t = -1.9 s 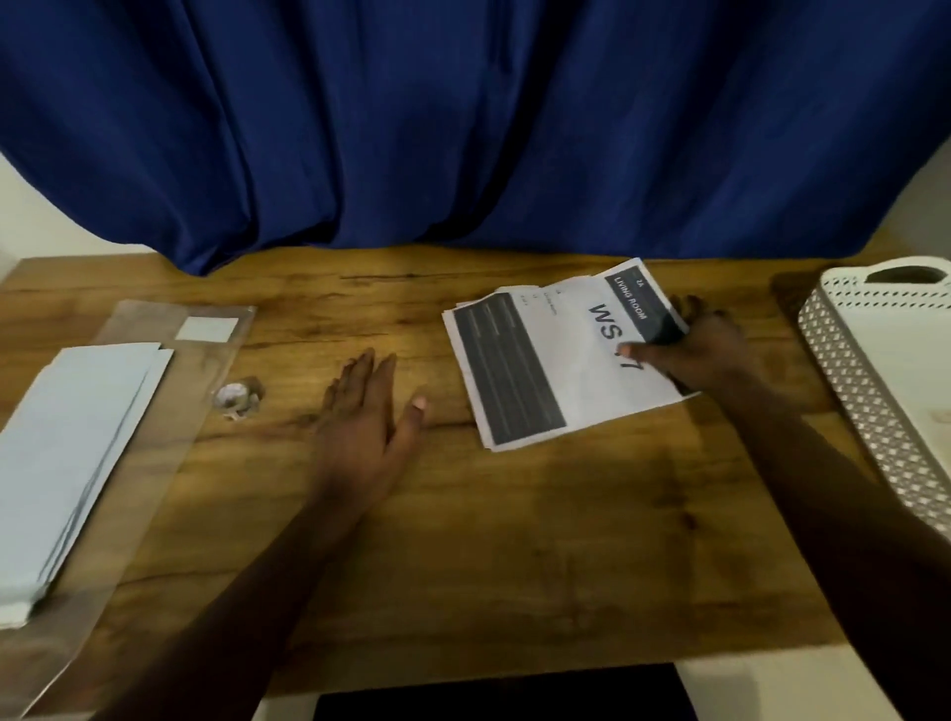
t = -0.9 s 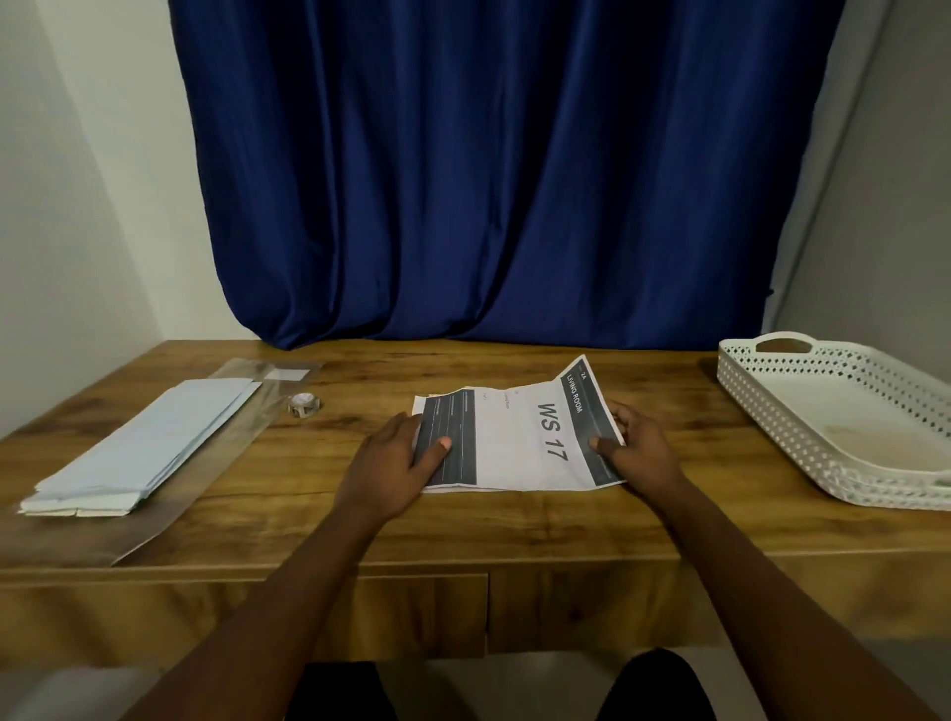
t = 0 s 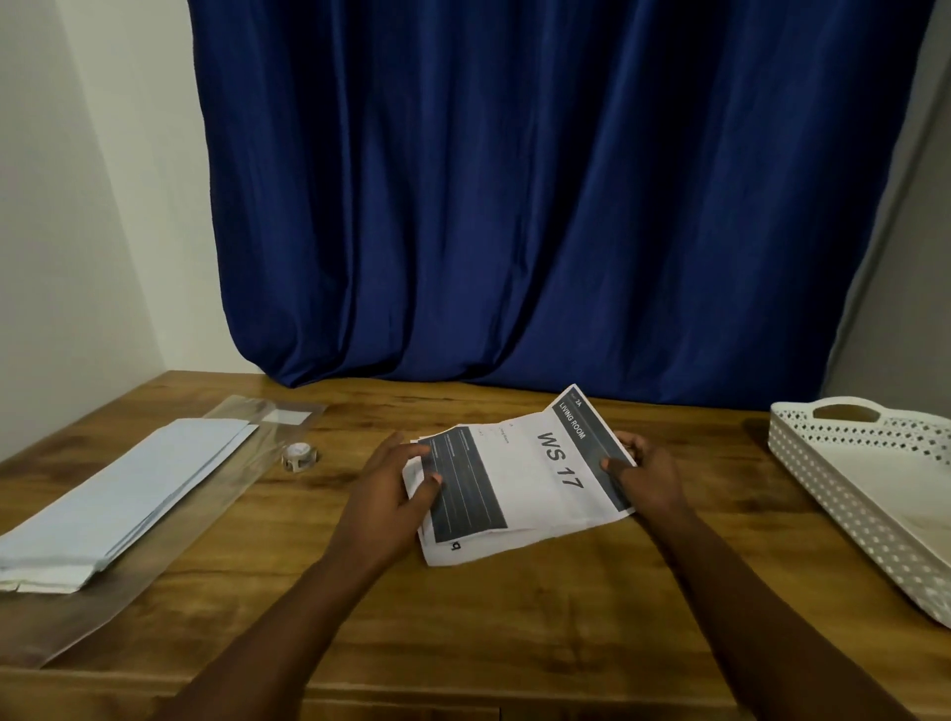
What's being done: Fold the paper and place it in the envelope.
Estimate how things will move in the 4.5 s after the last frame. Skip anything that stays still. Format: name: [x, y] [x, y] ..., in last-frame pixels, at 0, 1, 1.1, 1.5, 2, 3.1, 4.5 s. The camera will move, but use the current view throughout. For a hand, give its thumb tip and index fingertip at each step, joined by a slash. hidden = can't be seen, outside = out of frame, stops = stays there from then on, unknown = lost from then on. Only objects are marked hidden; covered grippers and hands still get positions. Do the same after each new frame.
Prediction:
printed WS 17 paper sheet: [520, 476] [516, 475] [516, 477] [520, 468] [521, 464] [509, 461] [488, 431]
stack of written papers: [483, 547] [504, 475] [504, 475] [504, 475] [504, 475] [553, 466] [531, 418]
left hand: [438, 469]/[438, 445] [497, 467]/[480, 434] [497, 468]/[480, 435] [498, 467]/[479, 434] [496, 467]/[479, 434] [492, 465]/[458, 426] [532, 488]/[511, 408]
right hand: [603, 458]/[609, 439] [546, 445]/[566, 422] [558, 442]/[585, 427] [585, 436]/[605, 458] [581, 431]/[596, 434] [545, 415]/[558, 437] [571, 372]/[514, 410]

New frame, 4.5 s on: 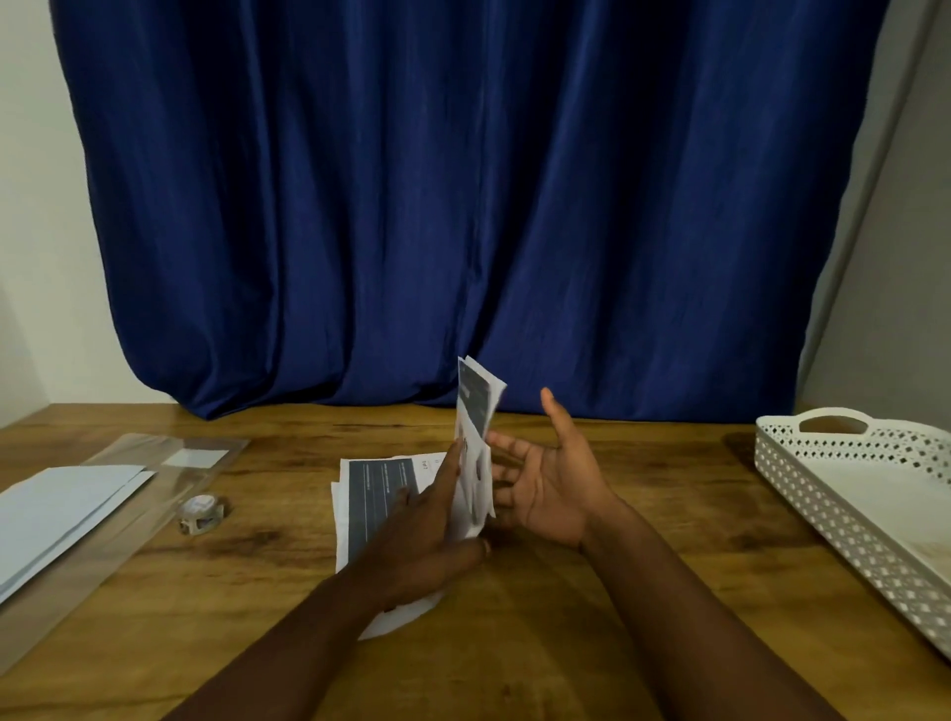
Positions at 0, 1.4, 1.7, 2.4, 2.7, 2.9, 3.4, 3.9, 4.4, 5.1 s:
printed WS 17 paper sheet: [438, 470] [611, 486] [634, 474] [649, 376] [522, 387] [460, 452] [416, 511] [442, 514] [412, 530] [406, 533]
stack of written papers: [478, 483] [581, 549] [614, 524] [607, 498] stops
left hand: [494, 540]/[466, 439] [499, 547]/[479, 461] [482, 528]/[461, 449] [459, 469]/[412, 415] [426, 424]/[420, 417] [379, 420]/[388, 420] [343, 414]/[338, 433] [432, 489]/[431, 459] [452, 539]/[430, 477] [383, 483]/[360, 448]
right hand: [536, 393]/[471, 441] [695, 469]/[716, 481] [733, 468]/[756, 472] [733, 369]/[716, 359] [612, 387]/[593, 372] [567, 422]/[554, 424] [500, 481]/[505, 449] [480, 480]/[472, 479] [408, 502]/[408, 458] [368, 594]/[390, 487]

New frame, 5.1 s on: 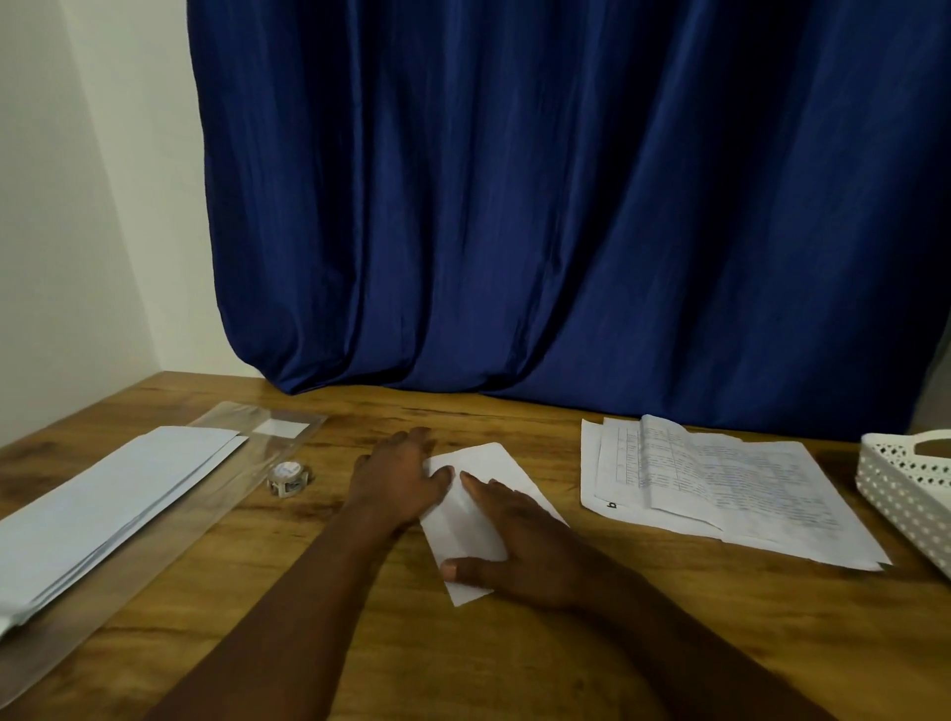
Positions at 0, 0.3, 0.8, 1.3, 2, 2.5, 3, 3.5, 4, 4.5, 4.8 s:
printed WS 17 paper sheet: [475, 517] [474, 520] [489, 490] [496, 493] [488, 504] [503, 465] [510, 481] [568, 444] [526, 494] [519, 496] [523, 501]
white envelope: [107, 508] [107, 508] [107, 508] [107, 508] [107, 508] [107, 508] [107, 508] [107, 508] [107, 508] [107, 508] outside
left hand: [453, 467]/[431, 431] [454, 470]/[433, 434] [479, 518]/[473, 465] [482, 488]/[470, 478] [465, 496]/[470, 480] [480, 452]/[469, 420] [466, 425]/[440, 393] [497, 472]/[488, 441] [463, 479]/[468, 470] [119, 516]/[80, 503] [130, 533]/[81, 520]
right hand: [442, 570]/[462, 471] [447, 583]/[456, 484] [500, 537]/[484, 473] [511, 502]/[506, 478] [501, 535]/[506, 496] [537, 462]/[533, 486] [520, 472]/[518, 473] [574, 439]/[574, 441] [520, 465]/[529, 463] [507, 478]/[511, 464] [509, 481]/[512, 464]

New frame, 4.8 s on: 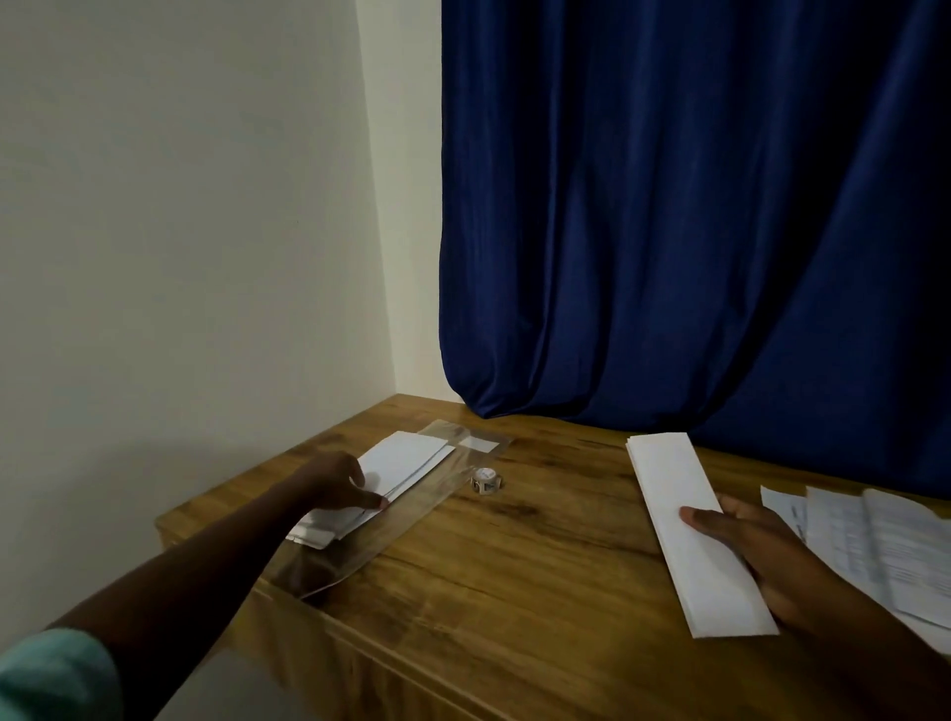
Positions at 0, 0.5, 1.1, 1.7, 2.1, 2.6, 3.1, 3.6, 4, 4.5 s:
printed WS 17 paper sheet: [694, 535] [691, 540] [702, 524] [705, 533] [721, 550] [723, 555] [750, 534] [714, 486] [734, 479] [715, 477]
white envelope: [374, 476] [365, 466] [412, 325] [641, 371] [657, 429] [655, 419] [679, 444] [639, 453] [632, 456] [624, 461]
left hand: [390, 499]/[362, 486] [355, 471]/[341, 463] [376, 335]/[384, 335] [637, 418]/[641, 409] [647, 454]/[654, 437] [660, 457]/[664, 434] [646, 421]/[685, 457] [635, 424]/[663, 443] [625, 430]/[650, 436] [652, 428]/[672, 444]
right hand: [679, 512]/[684, 500] [676, 518]/[678, 503] [697, 492]/[690, 483] [688, 482]/[691, 485] [706, 491]/[704, 480] [707, 482]/[703, 477] [723, 475]/[713, 470] [691, 491]/[682, 478] [706, 496]/[708, 479] [687, 491]/[684, 482]

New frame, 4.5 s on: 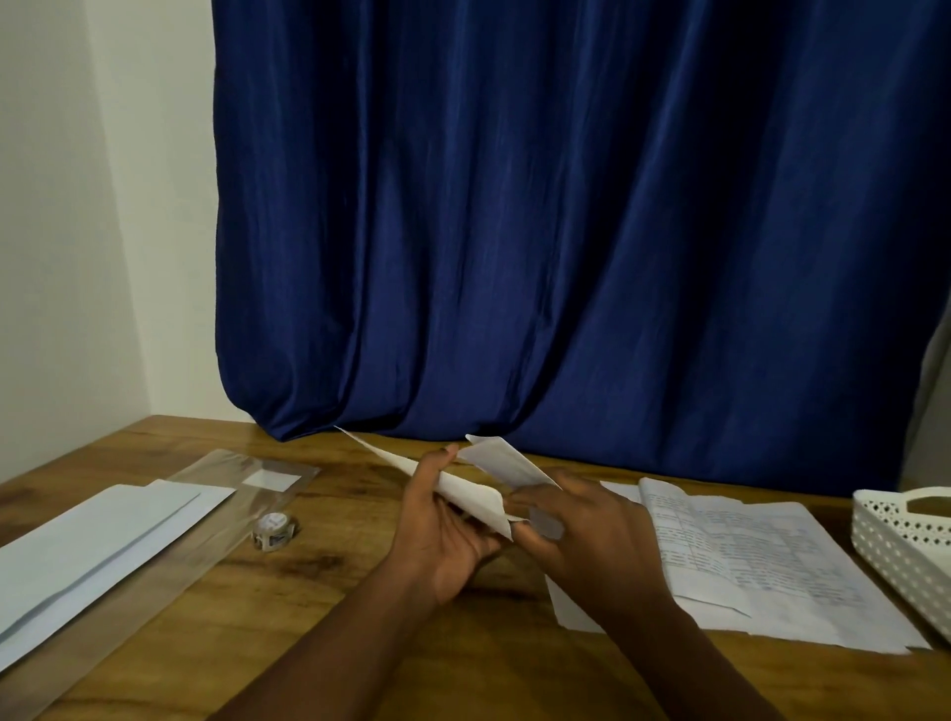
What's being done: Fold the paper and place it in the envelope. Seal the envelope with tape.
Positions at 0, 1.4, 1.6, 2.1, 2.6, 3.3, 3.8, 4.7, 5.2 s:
printed WS 17 paper sheet: [535, 498] [518, 531] [530, 552] [515, 550] [521, 510] [515, 494] hidden hidden hidden
white envelope: [443, 485] [373, 435] [409, 443] [384, 459] [401, 477] [416, 467] [466, 488] [510, 532] [492, 558]
left hand: [473, 450]/[491, 459] [404, 399]/[339, 415] [459, 421]/[362, 412] [431, 430]/[344, 456] [442, 430]/[405, 473] [448, 424]/[434, 449] [494, 450]/[478, 466] [492, 493]/[483, 486] [423, 470]/[402, 442]
right hand: [509, 519]/[505, 506] [505, 523]/[507, 483] [503, 523]/[506, 476] [527, 589]/[524, 536] [503, 515]/[527, 494] [513, 506]/[511, 488] [514, 533]/[522, 534] [528, 495]/[528, 481] [521, 544]/[528, 508]

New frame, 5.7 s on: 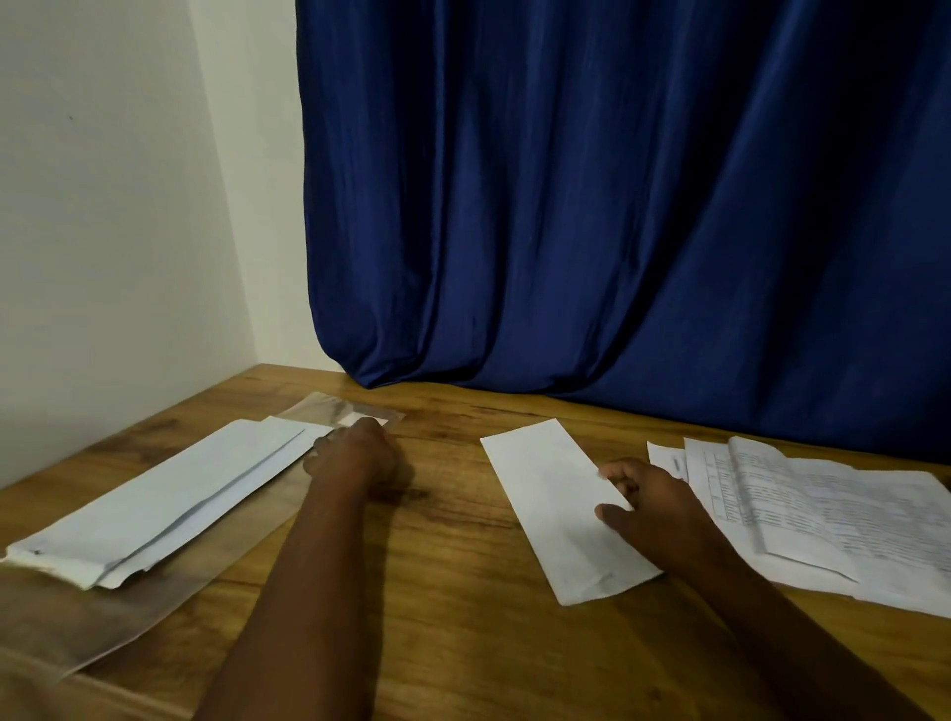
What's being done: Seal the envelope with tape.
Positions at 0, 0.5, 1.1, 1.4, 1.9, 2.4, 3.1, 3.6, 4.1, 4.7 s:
white envelope: [565, 505] [582, 521] [582, 521] [582, 521] [582, 521] [582, 521] [571, 511] [546, 491] stops
small tape dispenser: [456, 451] [559, 439] [587, 455] [588, 461] [585, 484] [477, 429] [424, 466] stops
piece of clear tape: hidden hidden hidden hidden [590, 464] [603, 465] [630, 497] [615, 516] [613, 525] [615, 528]
left hand: [402, 474]/[381, 444] [574, 441]/[553, 402] [606, 464]/[584, 417] [593, 429]/[584, 426] [590, 461]/[586, 468] [490, 438]/[484, 407] [614, 540]/[613, 498] [602, 524]/[589, 480] [594, 510]/[589, 482] [615, 526]/[589, 479]
right hand: [591, 504]/[599, 469] [611, 457]/[607, 438] [609, 458]/[601, 449] [612, 455]/[605, 451] [596, 465]/[591, 454] [605, 454]/[610, 456] [631, 489]/[642, 495] [624, 506]/[633, 510] [616, 515]/[627, 518] [608, 514]/[633, 505]

